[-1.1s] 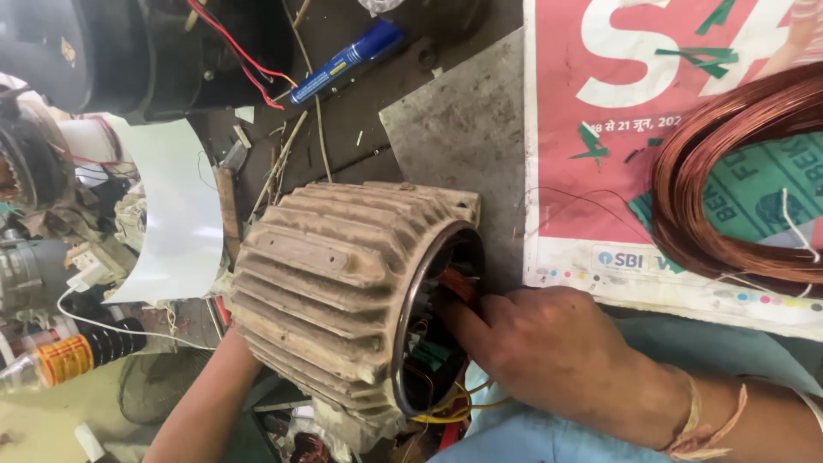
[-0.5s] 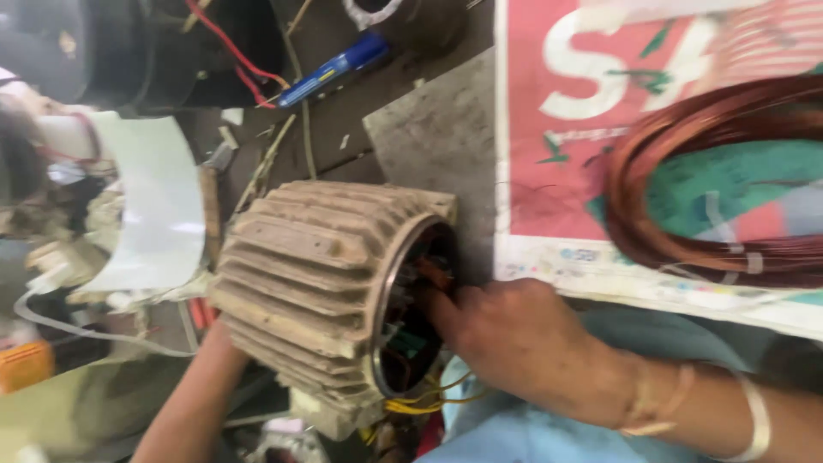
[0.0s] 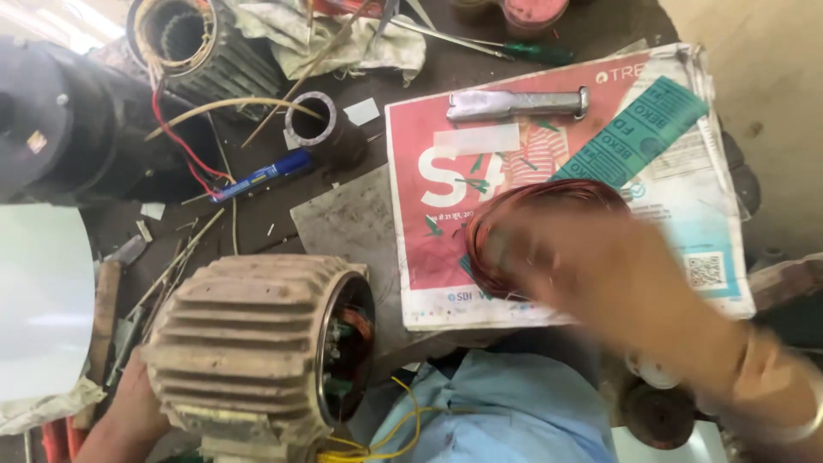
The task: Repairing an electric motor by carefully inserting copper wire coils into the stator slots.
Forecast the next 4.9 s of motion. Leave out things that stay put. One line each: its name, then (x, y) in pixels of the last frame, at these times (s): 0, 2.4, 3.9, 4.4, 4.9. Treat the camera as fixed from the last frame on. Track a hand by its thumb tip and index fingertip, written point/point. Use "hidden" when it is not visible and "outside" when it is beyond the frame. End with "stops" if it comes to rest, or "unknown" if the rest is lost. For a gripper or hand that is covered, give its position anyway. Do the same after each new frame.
long thin wooden stick: hidden hidden (573, 359) (561, 351) (549, 354)
left hand: (213, 370)/(213, 329) (229, 335)/(226, 324) (238, 332)/(237, 303) (233, 328)/(229, 287) (239, 333)/(239, 298)
right hand: (503, 257)/(489, 221) (668, 19)/(655, 21) (430, 350)/(396, 323) (434, 351)/(399, 323) (432, 358)/(390, 321)

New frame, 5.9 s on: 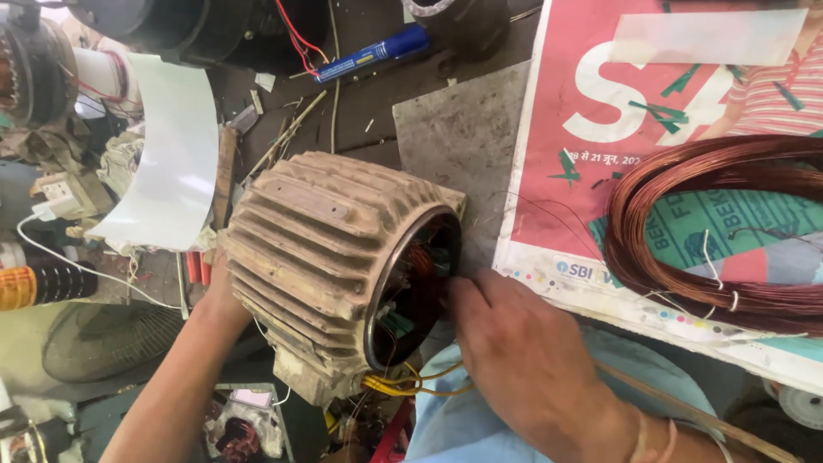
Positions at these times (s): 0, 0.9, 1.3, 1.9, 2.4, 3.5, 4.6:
long thin wooden stick: (624, 378) (639, 393) outside outside (780, 96) stops
small copper winding coil: (422, 264) (422, 264) (422, 264) (422, 264) (428, 272) (445, 274) (447, 272)
left hand: (301, 254)/(297, 228) (303, 262)/(297, 220) (308, 252)/(297, 202) (290, 257)/(273, 214) (282, 221)/(284, 209) (285, 275)/(274, 253) (298, 264)/(307, 237)
right hand: (469, 321)/(458, 295) (589, 397)/(593, 361) outside (723, 151)/(754, 120) (470, 332)/(430, 278) (471, 332)/(438, 297) (446, 345)/(462, 309)

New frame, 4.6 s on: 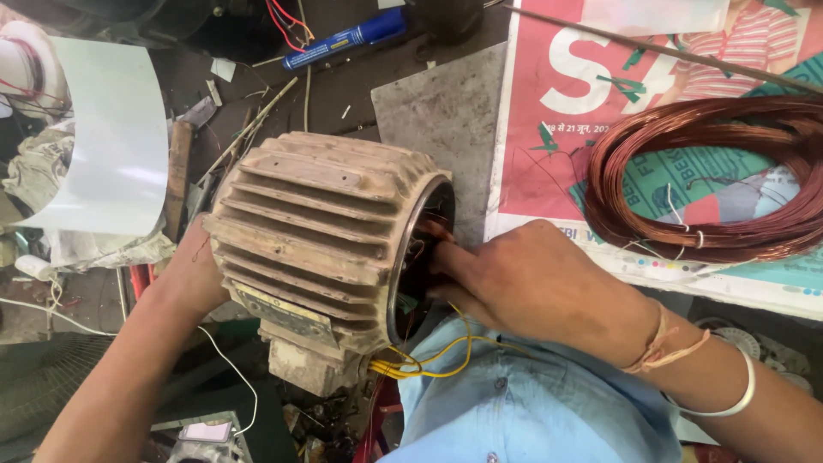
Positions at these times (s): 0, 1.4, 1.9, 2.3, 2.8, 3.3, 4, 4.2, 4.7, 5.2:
left hand: (271, 254)/(279, 226) (275, 264)/(273, 229) (272, 258)/(273, 219) (277, 252)/(273, 209) (263, 256)/(263, 223) (254, 261)/(237, 219) (268, 248)/(266, 227) (264, 245)/(261, 218) (274, 243)/(276, 219) (272, 240)/(272, 206)
right hand: (442, 300)/(452, 266) (454, 290)/(446, 275) (449, 285)/(434, 261) (452, 287)/(440, 264) (448, 277)/(427, 229) (430, 291)/(436, 230) (453, 289)/(427, 252) (445, 297)/(435, 254) (453, 277)/(449, 256) (472, 280)/(438, 251)

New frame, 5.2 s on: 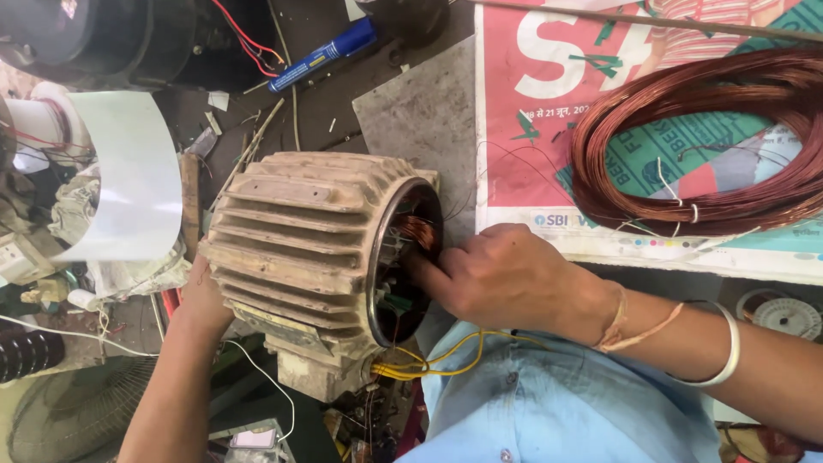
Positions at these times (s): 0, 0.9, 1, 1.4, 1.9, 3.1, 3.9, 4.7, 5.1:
small copper winding coil: (415, 231) (418, 219) (415, 219) (418, 216) (419, 215) (428, 221) (428, 217) (419, 228) (419, 227)
left hand: (270, 258)/(267, 225) (264, 251)/(258, 219) (267, 242)/(262, 202) (267, 235)/(266, 198) (271, 249)/(263, 188) (272, 246)/(277, 218) (270, 239)/(276, 217) (267, 246)/(264, 211) (262, 266)/(249, 224)
right hand: (455, 281)/(419, 255) (425, 272)/(419, 259) (423, 272)/(419, 260) (422, 271)/(439, 260) (420, 268)/(438, 256) (433, 270)/(442, 261) (436, 269)/(439, 258) (439, 278)/(439, 271) (442, 278)/(414, 256)

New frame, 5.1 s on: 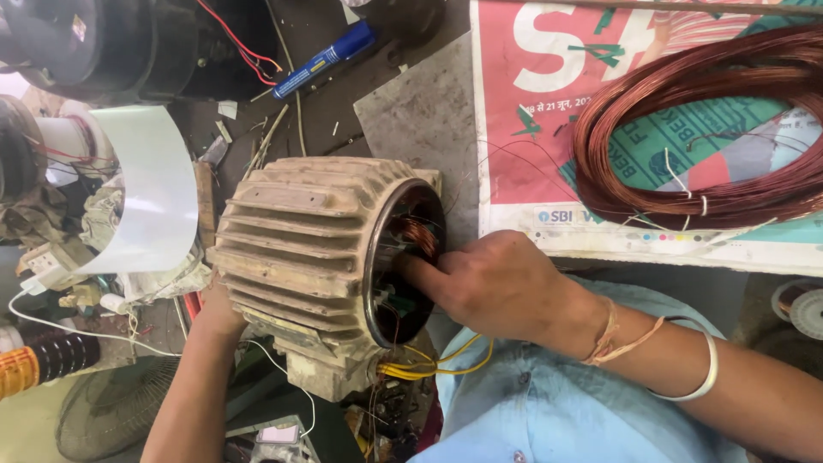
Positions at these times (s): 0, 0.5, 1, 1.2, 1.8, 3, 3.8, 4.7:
small copper winding coil: (418, 235) (419, 237) (422, 232) (425, 235) (424, 226) (428, 229) (435, 227) (428, 235)
left hand: (279, 274)/(266, 235) (282, 277)/(271, 235) (287, 275)/(282, 237) (287, 280)/(285, 239) (271, 280)/(272, 242) (263, 278)/(259, 265) (263, 269)/(259, 232) (279, 267)/(276, 236)
right hand: (442, 285)/(414, 265) (439, 285)/(414, 262) (426, 295)/(434, 268) (424, 292)/(435, 274) (428, 275)/(414, 256) (438, 277)/(443, 267) (433, 275)/(444, 261) (436, 283)/(434, 265)

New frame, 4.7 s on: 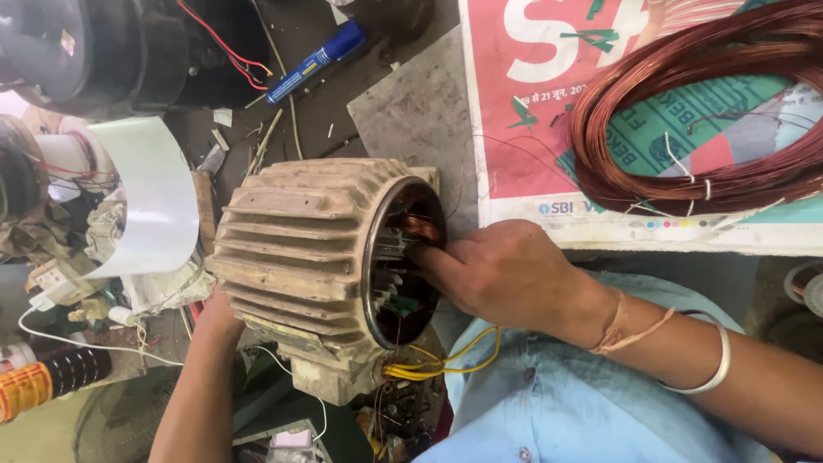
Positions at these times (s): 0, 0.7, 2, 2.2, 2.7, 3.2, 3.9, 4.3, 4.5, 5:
small copper winding coil: (422, 229) (418, 226) (422, 228) (418, 230) (430, 237) (430, 243) (424, 242) stops
left hand: (278, 267)/(273, 237) (272, 256)/(272, 228) (275, 255)/(270, 225) (259, 246)/(265, 216) (285, 275)/(282, 240) (282, 264)/(281, 229) (290, 273)/(288, 238) (273, 272)/(270, 239) (281, 276)/(281, 247) (292, 279)/(294, 254)
right hand: (432, 277)/(429, 259) (446, 276)/(440, 266) (441, 281)/(446, 265) (442, 288)/(426, 270) (459, 298)/(406, 266) (481, 329)/(400, 279) (468, 324)/(402, 287) (463, 320)/(410, 288) (460, 325)/(435, 308) (463, 316)/(426, 292)

